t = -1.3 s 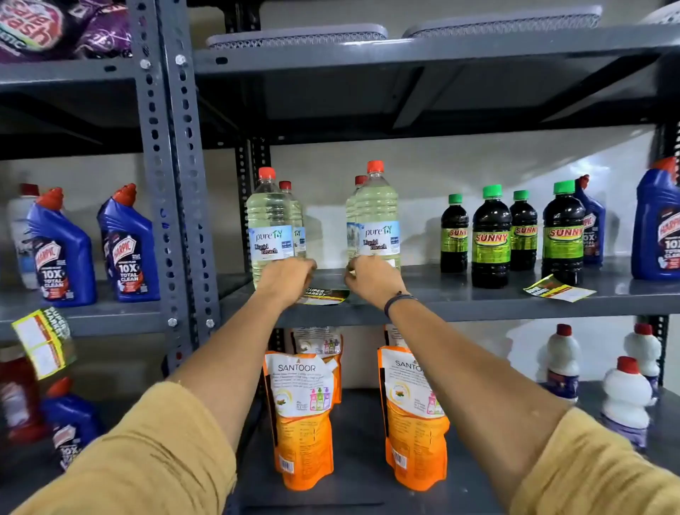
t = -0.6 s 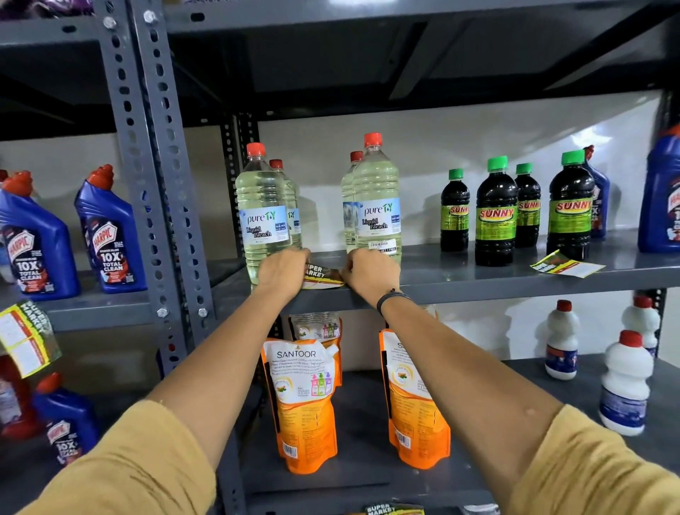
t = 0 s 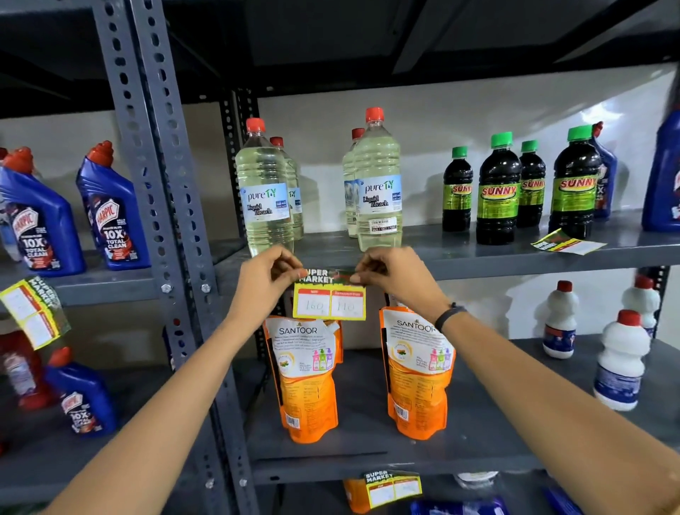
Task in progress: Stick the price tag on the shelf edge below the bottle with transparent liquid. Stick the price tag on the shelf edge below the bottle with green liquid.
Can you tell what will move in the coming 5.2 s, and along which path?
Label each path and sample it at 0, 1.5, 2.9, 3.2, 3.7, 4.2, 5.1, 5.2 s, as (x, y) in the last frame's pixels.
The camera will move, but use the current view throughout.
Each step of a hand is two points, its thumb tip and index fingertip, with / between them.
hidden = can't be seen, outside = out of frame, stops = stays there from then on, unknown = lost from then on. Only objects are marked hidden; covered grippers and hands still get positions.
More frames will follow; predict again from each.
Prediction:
yellow supermarket price tag (160/110): (329, 295) (333, 291) (349, 292) (335, 293) stops
yellow supermarket price tag (150/75): (567, 244) (567, 244) (567, 244) (567, 244) (567, 244) (562, 245) (583, 240) (591, 241)
left hand: (303, 272)/(300, 270) (306, 272)/(298, 273) (337, 255)/(333, 256) (432, 240)/(427, 237) (533, 227)/(527, 235) (544, 232)/(532, 245) (550, 223)/(559, 222) (558, 223)/(559, 220)
right hand: (350, 278)/(358, 276) (351, 270)/(362, 275) (390, 260)/(395, 250) (503, 242)/(505, 236) (607, 228)/(603, 218) (575, 228)/(554, 225) (604, 217)/(604, 218) (616, 219)/(616, 219)

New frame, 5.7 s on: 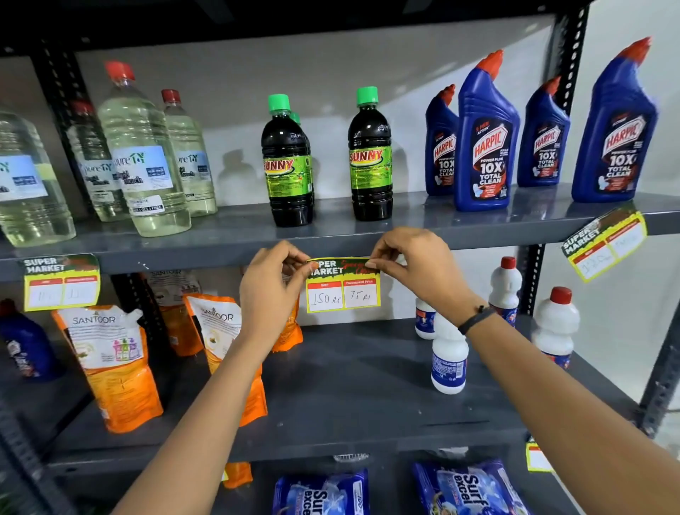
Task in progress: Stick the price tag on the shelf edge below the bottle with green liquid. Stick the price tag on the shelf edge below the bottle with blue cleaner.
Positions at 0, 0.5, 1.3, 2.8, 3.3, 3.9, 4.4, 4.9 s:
yellow supermarket price tag (150/75): (343, 285) (345, 281) (348, 262) (361, 262) (383, 263) stops
yellow supermarket price tag (120/90): (603, 241) (603, 241) (603, 241) (603, 241) (603, 241) (587, 246) (590, 247) (594, 243)
left hand: (312, 263)/(306, 262) (315, 261)/(307, 262) (318, 240)/(309, 245) (342, 231)/(338, 237) (367, 232)/(364, 227) (577, 254)/(558, 266) (568, 240)/(566, 261) (573, 235)/(573, 256)
right hand: (369, 262)/(376, 260) (370, 260)/(377, 258) (373, 240)/(381, 241) (376, 237)/(391, 226) (471, 236)/(465, 220) (634, 214)/(630, 200) (616, 199)/(620, 206) (610, 200)/(623, 210)

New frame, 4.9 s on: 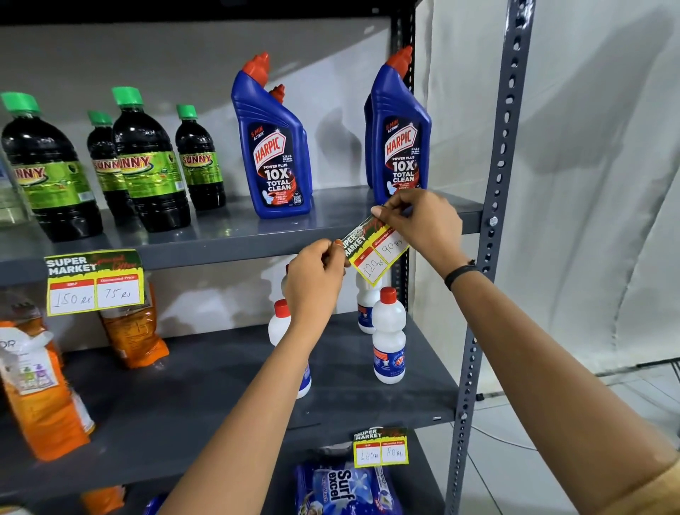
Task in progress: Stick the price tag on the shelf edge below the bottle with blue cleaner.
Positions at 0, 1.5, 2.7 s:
yellow supermarket price tag (120/90): (373, 246) (365, 270) (377, 250)
left hand: (335, 241)/(341, 261) (334, 248)/(327, 254) (364, 218)/(353, 218)
right hand: (373, 205)/(388, 215) (385, 245)/(395, 246) (391, 223)/(399, 213)

